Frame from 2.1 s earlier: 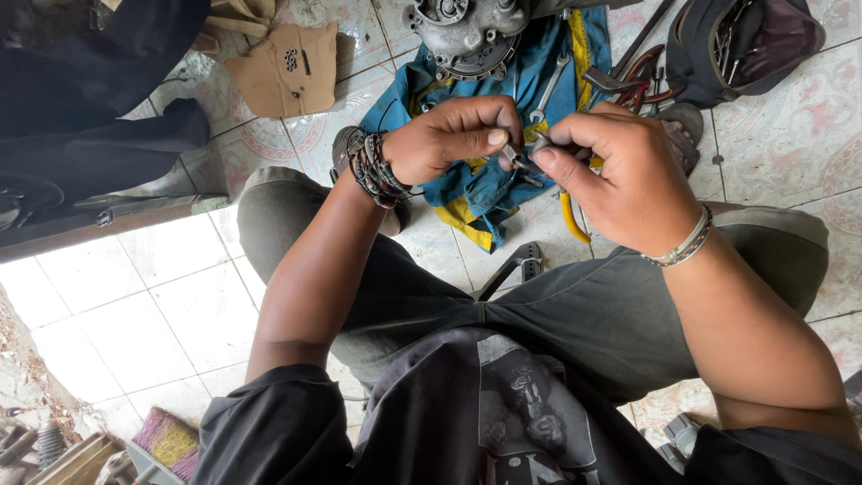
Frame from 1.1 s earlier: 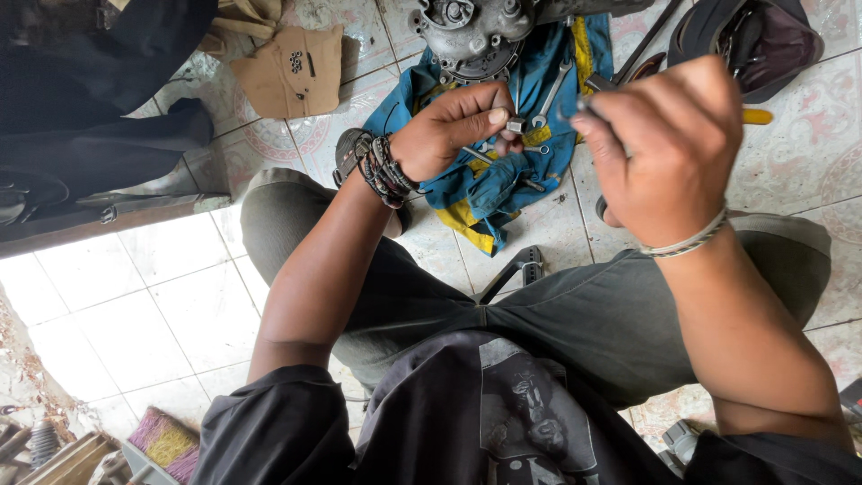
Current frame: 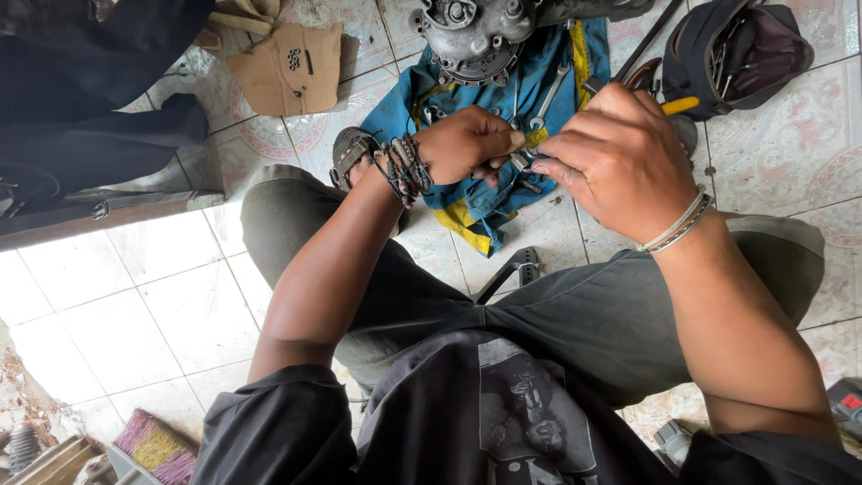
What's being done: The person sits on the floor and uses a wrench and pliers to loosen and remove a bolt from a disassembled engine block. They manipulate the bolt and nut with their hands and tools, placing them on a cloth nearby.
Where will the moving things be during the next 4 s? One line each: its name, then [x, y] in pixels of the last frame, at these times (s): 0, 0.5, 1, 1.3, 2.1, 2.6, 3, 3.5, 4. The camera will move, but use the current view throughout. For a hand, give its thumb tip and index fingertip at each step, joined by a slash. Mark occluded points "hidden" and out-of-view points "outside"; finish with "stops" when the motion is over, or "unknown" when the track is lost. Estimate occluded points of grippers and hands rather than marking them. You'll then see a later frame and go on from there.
yellow-handled pliers: [633, 121] [581, 140] [575, 170] [581, 143] [581, 166] [595, 148] [570, 156] [568, 158] [595, 168]
small metal bolt with sleeve nut: [521, 159] [511, 151] [531, 148] [524, 144] [511, 96] [506, 107] [514, 113] [520, 121] [506, 101]
left hand: [525, 139]/[491, 167] [513, 137]/[499, 157] [527, 131]/[536, 147] [522, 122]/[516, 150] [508, 106]/[506, 89] [499, 113]/[510, 92] [502, 118]/[523, 93] [505, 123]/[533, 103] [484, 104]/[515, 82]
right hand: [533, 162]/[549, 152] [560, 142]/[574, 140] [559, 137]/[559, 146] [543, 135]/[556, 134] [559, 136]/[568, 140] [591, 112]/[601, 124] [561, 125]/[566, 131] [555, 123]/[564, 133] [592, 116]/[583, 130]

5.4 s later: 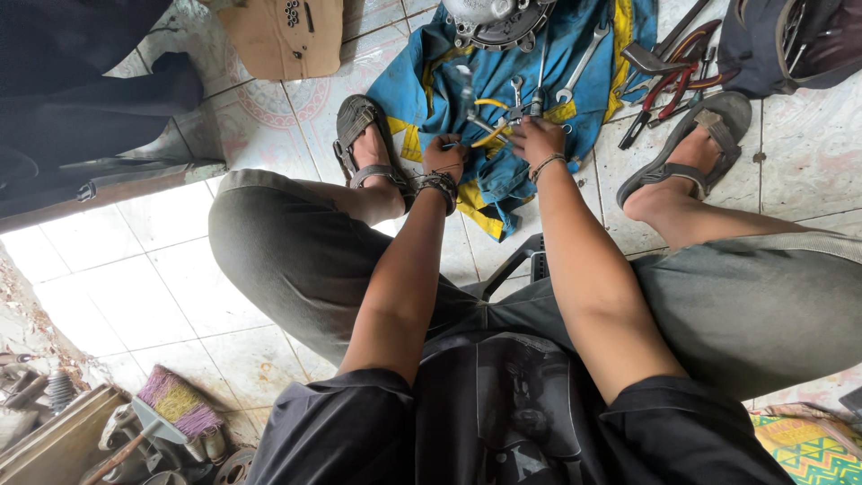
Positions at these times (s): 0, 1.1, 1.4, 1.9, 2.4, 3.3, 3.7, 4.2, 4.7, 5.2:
small metal bolt with sleeve nut: [450, 143] [511, 145] [516, 136] [520, 141] hidden hidden [506, 139] [506, 144] [507, 150] [513, 150]
left hand: [459, 149]/[460, 140] [513, 149]/[514, 149] [513, 148]/[513, 151] [515, 142]/[510, 157] [502, 132]/[505, 147] [501, 135]/[496, 139] [489, 126]/[500, 146] [505, 148]/[490, 158] [513, 158]/[517, 150] [514, 159]/[508, 157]
right hand: [530, 113]/[524, 114] [525, 154]/[527, 150] [545, 130]/[551, 124] [529, 139]/[537, 133] [535, 142]/[540, 125] [519, 137]/[522, 125] [550, 134]/[545, 129] [519, 144]/[522, 126] [522, 154]/[515, 140] [541, 140]/[534, 130]

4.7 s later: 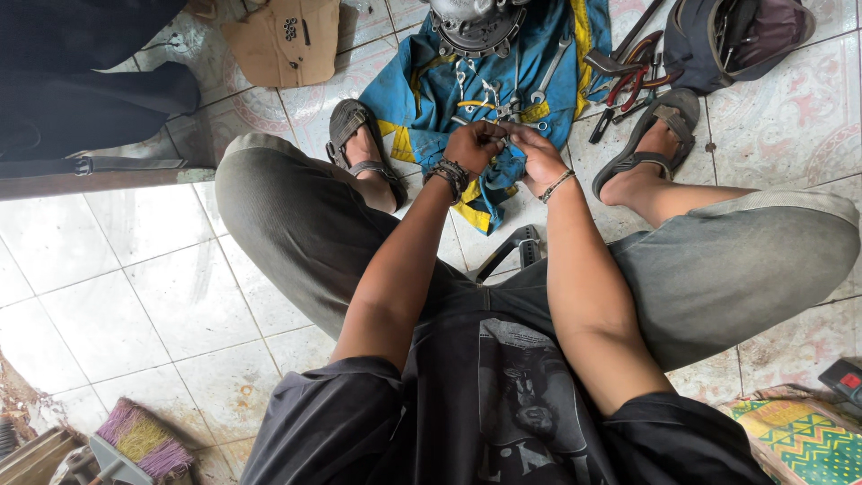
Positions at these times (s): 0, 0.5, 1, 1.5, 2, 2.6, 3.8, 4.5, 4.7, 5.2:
left hand: [501, 141]/[504, 133] [503, 137]/[497, 136] [484, 127]/[485, 149] [487, 124]/[483, 148] [504, 136]/[494, 144] [491, 124]/[484, 154] [484, 137]/[477, 162] [490, 162]/[481, 177] [483, 158]/[478, 178] [447, 132]/[451, 145]
right hand: [510, 133]/[503, 120] [525, 127]/[518, 119] [501, 136]/[501, 116] [494, 138]/[491, 124] [505, 138]/[500, 125] [501, 132]/[498, 124] [493, 144]/[488, 135] [485, 162]/[486, 158] [485, 160]/[486, 156] [512, 166]/[514, 165]

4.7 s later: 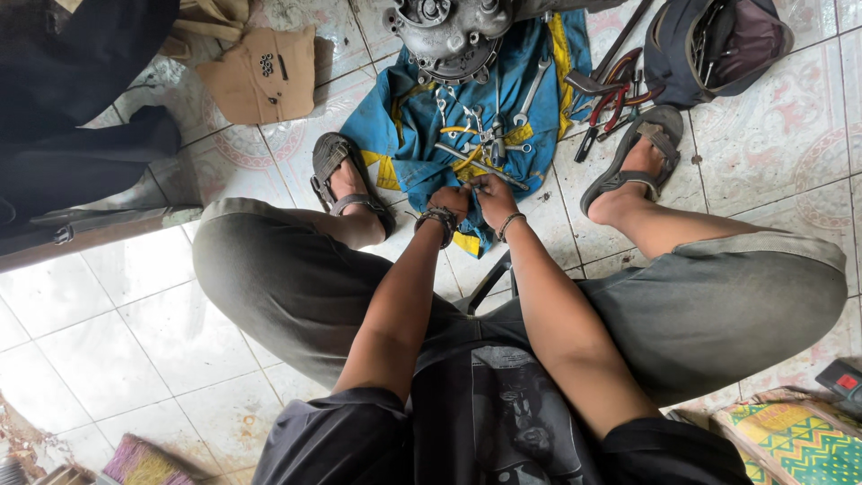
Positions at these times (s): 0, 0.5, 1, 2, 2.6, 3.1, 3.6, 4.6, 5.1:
purple-handled combination pliers: [621, 85] [621, 85] [621, 85] [618, 99] [608, 111] [600, 135] [580, 134] [517, 15] [475, 16]
blue and yellow cloth: [465, 129] [461, 136] [462, 151] stops
left hand: [467, 183]/[464, 201] [429, 158]/[434, 171] [430, 179]/[426, 181] [506, 129]/[506, 121] [527, 114]/[522, 112] [495, 127]/[495, 121] [474, 132]/[476, 126] outside outside
right hand: [470, 183]/[470, 178] [497, 187]/[500, 186] [479, 172]/[482, 174] [610, 122]/[618, 117] [609, 143]/[608, 133] [595, 144]/[604, 137] [582, 143]/[587, 153] [515, 79]/[510, 56] [476, 83]/[483, 77]

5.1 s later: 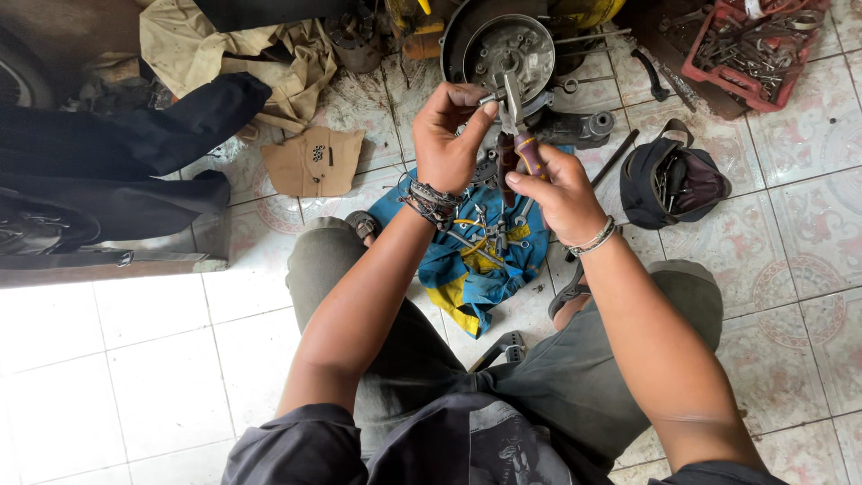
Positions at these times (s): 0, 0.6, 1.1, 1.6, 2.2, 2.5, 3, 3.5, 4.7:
purple-handled combination pliers: [517, 129] [517, 134] [502, 134] [463, 155] [447, 232] [441, 236] [449, 239] [458, 184] [519, 194]
small metal bolt with sleeve nut: [492, 98] [492, 102] hidden hidden hidden hidden hidden hidden [552, 176]
left hand: [492, 103]/[481, 107] [495, 105]/[486, 107] [518, 150]/[521, 147] [489, 172]/[484, 164] [450, 241]/[440, 243] [453, 247]/[439, 249] [455, 250]/[443, 253] [473, 195]/[463, 195] [538, 228]/[536, 221]
right hand: [511, 174]/[516, 170] [510, 178]/[503, 156] [511, 159]/[505, 160] [501, 181]/[501, 198] [532, 234]/[534, 241] [496, 236]/[496, 237] [487, 235]/[498, 241] [528, 186]/[530, 189] [573, 179]/[568, 173]

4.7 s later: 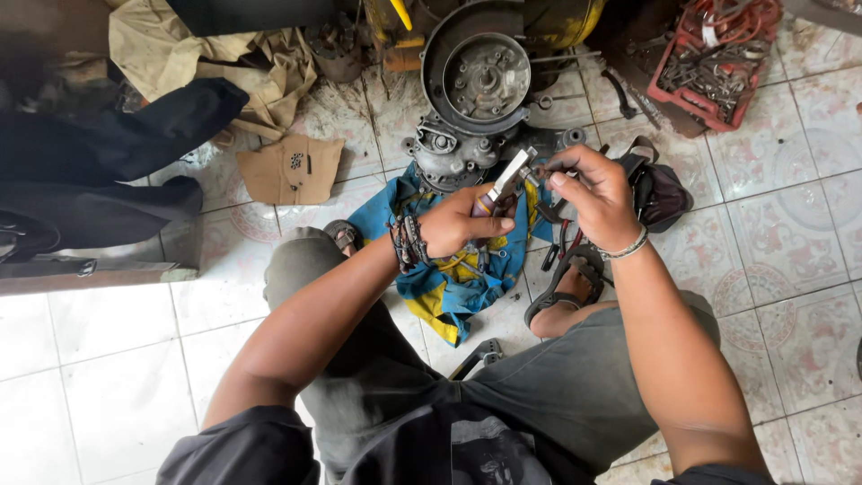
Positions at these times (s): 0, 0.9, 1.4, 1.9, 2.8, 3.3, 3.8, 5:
purple-handled combination pliers: [498, 191] [484, 184] [471, 175] [481, 174] [478, 184] [482, 188] [486, 193] [467, 265]
small metal bolt with sleeve nut: [529, 174] [507, 155] [492, 153] [499, 155] [508, 154] [508, 163] [512, 164] hidden
left hand: [517, 224]/[514, 218] [522, 210]/[519, 197] [478, 199]/[484, 175] [492, 203]/[499, 182] [496, 233]/[507, 209] [502, 239]/[514, 218] [504, 238]/[515, 228] [449, 287]/[464, 273]
right hand: [550, 176]/[545, 171] [520, 183]/[517, 178] [499, 185]/[492, 176] [505, 178]/[505, 166] [525, 162]/[523, 150] [527, 175]/[526, 163] [529, 178]/[526, 170] [514, 254]/[520, 263]

